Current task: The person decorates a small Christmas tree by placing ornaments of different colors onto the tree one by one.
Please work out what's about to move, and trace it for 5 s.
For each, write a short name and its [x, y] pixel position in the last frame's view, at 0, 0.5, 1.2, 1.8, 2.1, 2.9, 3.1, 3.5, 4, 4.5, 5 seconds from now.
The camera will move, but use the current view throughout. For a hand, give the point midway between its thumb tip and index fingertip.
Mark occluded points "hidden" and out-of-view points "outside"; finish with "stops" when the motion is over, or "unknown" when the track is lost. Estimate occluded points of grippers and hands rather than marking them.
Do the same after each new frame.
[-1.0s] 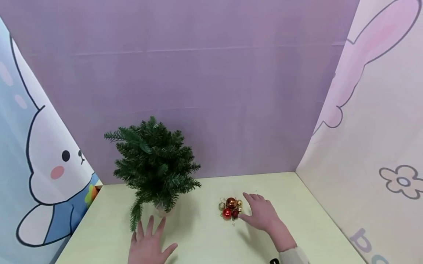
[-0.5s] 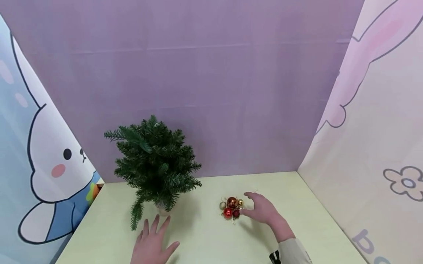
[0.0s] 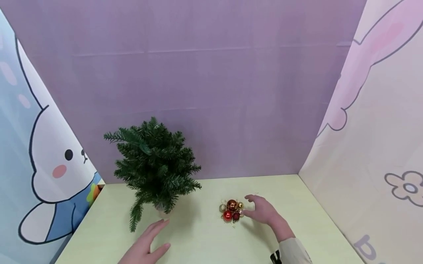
small shiny gold ball ornament: [241, 214] [241, 214] [241, 214] [241, 214] [241, 214] [240, 210] [241, 207] [240, 205] [238, 189] [234, 179] [228, 169]
left hand: [169, 231] [143, 215] [110, 161] [119, 149] [119, 145] [127, 147] stops
right hand: [242, 205] [240, 204] [243, 207] [241, 212] [241, 213] [239, 212] [240, 210] [239, 206] [237, 192] [233, 181] [226, 172]

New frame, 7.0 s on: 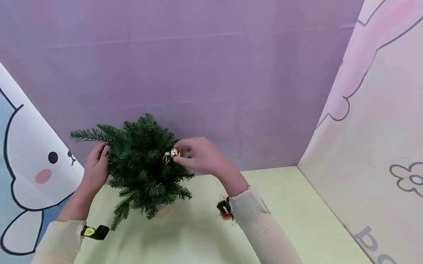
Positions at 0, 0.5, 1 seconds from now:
left hand: [107, 151] [105, 147] [96, 163]

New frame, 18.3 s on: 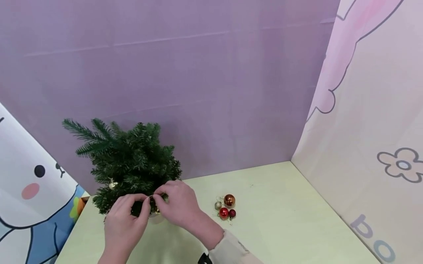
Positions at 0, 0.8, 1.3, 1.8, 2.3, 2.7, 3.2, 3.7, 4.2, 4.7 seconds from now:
large shiny copper ball ornament: [229, 200] [229, 200] [229, 200] [229, 200] [229, 200] [229, 200] [229, 200] [229, 200] [229, 200] [229, 181]
left hand: [146, 200] [147, 203] [146, 206] [117, 203] [96, 198] [98, 194] [97, 196] [96, 200] stops
right hand: [151, 197] [155, 199] [160, 200] [192, 197] [217, 194] [231, 193] [233, 199] [230, 197] [227, 195] [225, 187]

